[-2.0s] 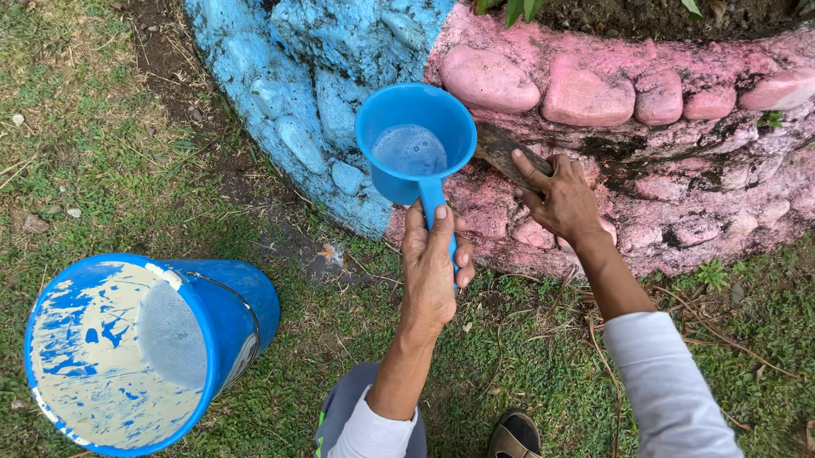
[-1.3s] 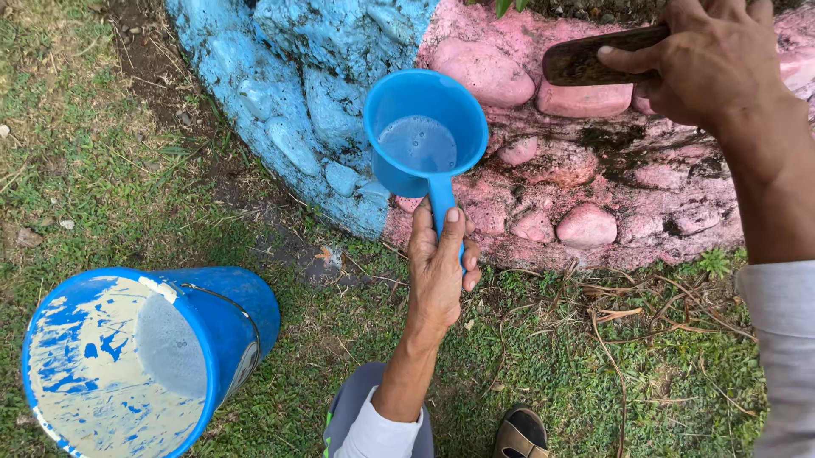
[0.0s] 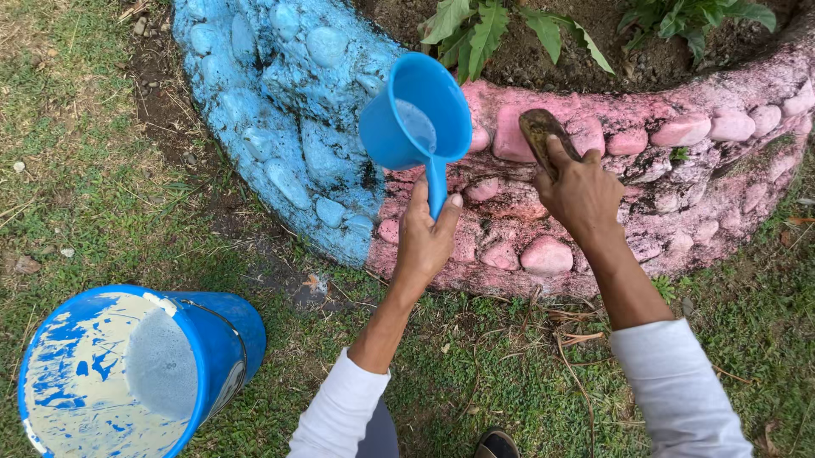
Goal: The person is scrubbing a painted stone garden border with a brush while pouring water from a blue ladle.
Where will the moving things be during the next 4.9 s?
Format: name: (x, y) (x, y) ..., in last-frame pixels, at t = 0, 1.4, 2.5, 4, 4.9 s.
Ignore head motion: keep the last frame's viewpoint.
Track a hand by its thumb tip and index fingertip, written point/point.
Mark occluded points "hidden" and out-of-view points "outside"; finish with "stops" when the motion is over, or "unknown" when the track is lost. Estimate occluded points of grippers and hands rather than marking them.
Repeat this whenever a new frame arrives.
blue plastic ladle: (418, 121) (318, 160) (398, 151) (473, 126) (486, 218)
wooden scrub brush: (550, 142) (493, 198) (496, 183) (529, 158) (507, 179)
left hand: (456, 199)/(444, 172) (353, 208)/(357, 205) (426, 210)/(429, 217) (483, 190)/(485, 192) (513, 274)/(510, 270)
right hand: (544, 173)/(556, 140) (511, 219)/(500, 194) (538, 190)/(498, 178) (540, 188)/(533, 151) (535, 201)/(512, 181)

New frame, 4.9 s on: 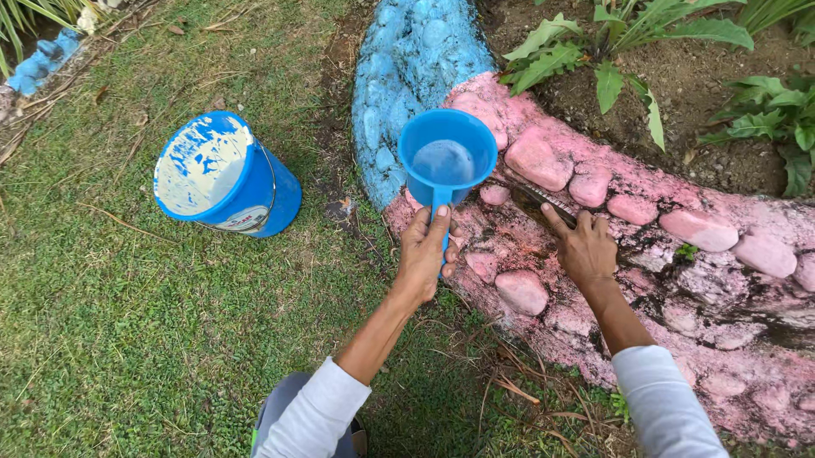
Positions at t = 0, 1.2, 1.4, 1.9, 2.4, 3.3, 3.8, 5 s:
blue plastic ladle: (447, 158) (437, 140) (438, 137) (441, 133) (440, 131) (452, 133) (457, 132) (467, 134)
wooden scrub brush: (541, 205) (516, 186) (548, 216) (518, 183) (533, 190) (539, 191) (533, 191) (586, 197)
left hand: (443, 209)/(451, 216) (449, 189)/(452, 197) (449, 187)/(453, 193) (453, 185)/(455, 189) (456, 185)/(459, 189) (469, 193)/(465, 194) (471, 194)/(469, 192) (481, 200)/(481, 193)
right hand: (559, 241)/(542, 208) (522, 217)/(518, 186) (555, 241)/(549, 213) (522, 204)/(508, 178) (548, 211)/(536, 186) (550, 217)/(541, 187) (541, 218)/(534, 187) (603, 224)/(596, 197)

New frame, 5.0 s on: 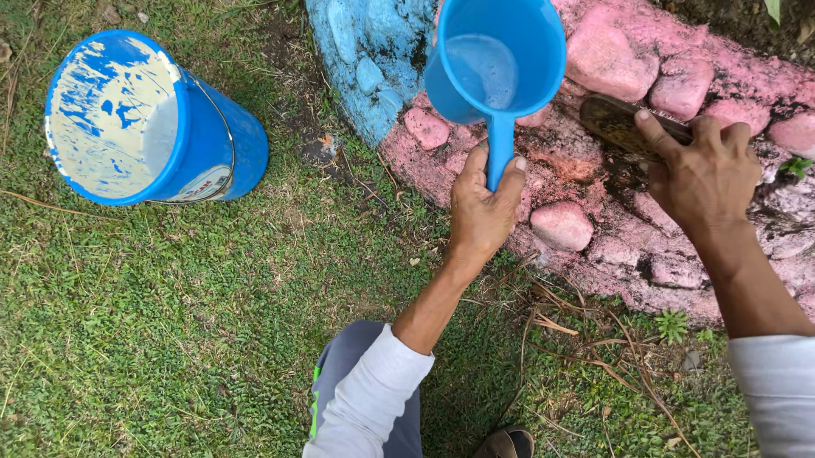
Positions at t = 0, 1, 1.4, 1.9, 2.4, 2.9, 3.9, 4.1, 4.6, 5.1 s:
blue plastic ladle: (497, 64) (501, 62) (494, 56) (508, 48) (541, 17) (615, 13) (429, 74) (432, 54) (423, 47) (437, 48)
wooden scrub brush: (633, 129) (600, 129) (620, 134) (672, 101) (688, 99) (691, 103) (544, 128) (561, 118) (512, 143) (525, 155)
left hand: (523, 165)/(518, 152) (523, 168)/(519, 154) (515, 162)/(512, 149) (523, 152)/(519, 139) (548, 124)/(543, 103) (596, 129)/(590, 113) (462, 149)/(459, 140) (462, 136)/(458, 123) (452, 130)/(450, 117) (462, 131)/(461, 121)
right hand: (652, 164)/(647, 129) (607, 166)/(611, 117) (624, 176)/(644, 124) (653, 103)/(736, 100) (667, 107)/(760, 90) (665, 106)/(754, 85) (554, 162)/(549, 126) (572, 151)/(561, 118) (522, 181)/(520, 149) (529, 182)/(526, 153)

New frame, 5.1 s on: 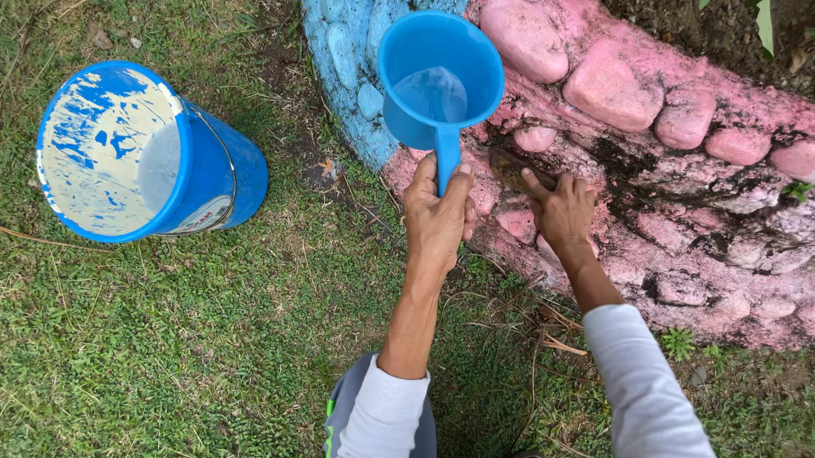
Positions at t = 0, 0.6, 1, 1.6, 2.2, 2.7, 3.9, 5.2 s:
blue plastic ladle: (439, 81) (470, 84) (474, 93) (494, 91) (492, 94) (497, 89) (513, 99) (486, 100)
wooden scrub brush: (525, 176) (574, 170) (541, 166) (579, 182) (580, 183) (603, 175) (575, 174) (607, 235)
left hand: (468, 164)/(465, 153) (493, 164)/(490, 153) (497, 171)/(496, 162) (510, 170)/(504, 151) (506, 174)/(504, 160) (509, 172)/(507, 162) (529, 177)/(526, 168) (499, 176)/(495, 163)
right hand: (530, 202)/(525, 173) (591, 191)/(573, 174) (564, 176)/(540, 167) (594, 207)/(579, 183) (595, 200)/(578, 181) (609, 213)/(604, 180) (597, 203)/(581, 176) (604, 258)/(608, 245)

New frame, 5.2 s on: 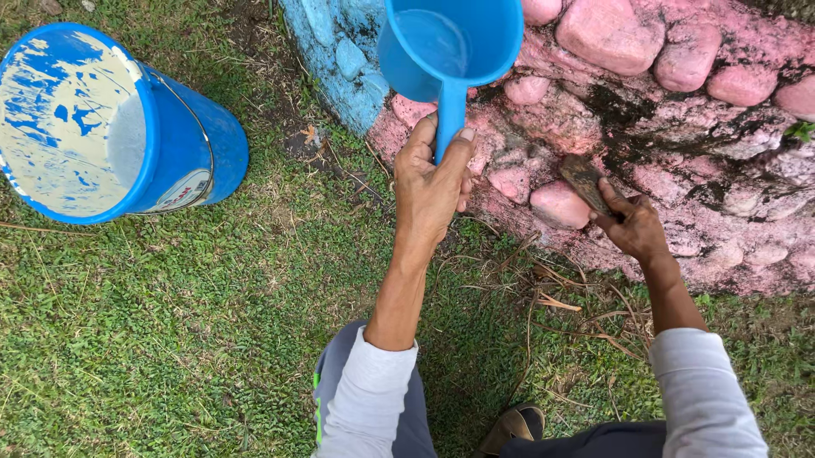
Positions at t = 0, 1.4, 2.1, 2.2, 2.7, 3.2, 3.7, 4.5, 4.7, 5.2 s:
blue plastic ladle: (451, 42) (556, 33) (524, 36) (526, 38) (534, 36) (520, 36) (500, 24) (495, 42) (518, 43) (536, 51)
wooden scrub brush: (591, 187) (560, 178) (555, 180) (542, 165) (519, 156) (510, 173) (508, 166) (532, 159) (512, 176) (551, 192)
left hand: (470, 130)/(466, 115) (563, 154)/(557, 120) (532, 135)/(525, 117) (539, 136)/(531, 122) (538, 139)/(531, 124) (519, 141)/(517, 131) (506, 135)/(500, 113) (501, 143)/(497, 129) (516, 144)/(512, 121) (531, 149)/(526, 126)
right hand: (587, 211)/(591, 198) (548, 205)/(562, 181) (558, 206)/(561, 176) (539, 191)/(545, 162) (511, 187)/(525, 153) (499, 203)/(511, 165) (509, 196)/(517, 162) (521, 194)/(530, 160) (506, 207)/(515, 173) (550, 223)/(554, 190)

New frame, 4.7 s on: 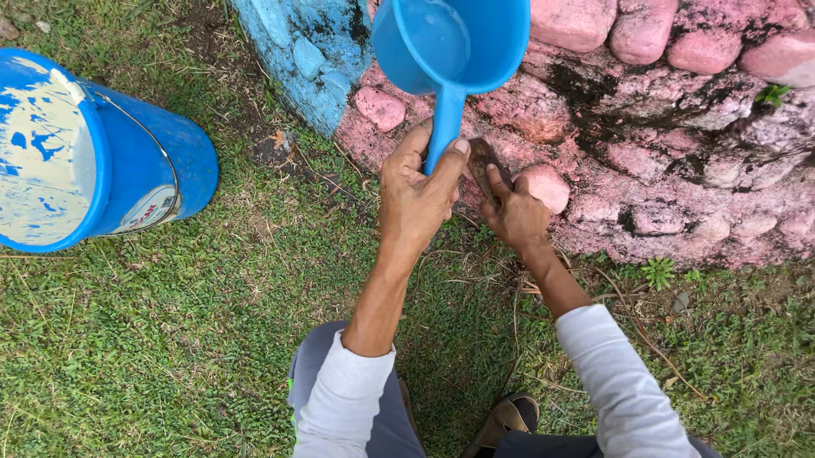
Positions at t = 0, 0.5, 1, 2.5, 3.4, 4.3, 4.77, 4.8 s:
blue plastic ladle: (452, 43) (471, 49) (488, 58) (538, 55) (588, 52) (542, 14) (525, 12) (525, 15)
wooden scrub brush: (488, 172) (528, 186) (612, 168) (571, 189) (566, 139) (554, 115) (544, 142) (541, 157)
left hand: (462, 144)/(459, 121) (478, 148)/(474, 125) (492, 155)/(490, 134) (535, 169)/(534, 146) (568, 185)/(567, 150) (549, 146)/(544, 109) (536, 145)/(525, 104) (535, 146)/(524, 105)
right hand: (484, 204)/(491, 169) (530, 217)/(531, 183) (622, 196)/(612, 170) (570, 198)/(578, 177) (548, 132)/(531, 138) (562, 103)/(542, 109) (543, 135)/(548, 132) (539, 142)/(547, 137)

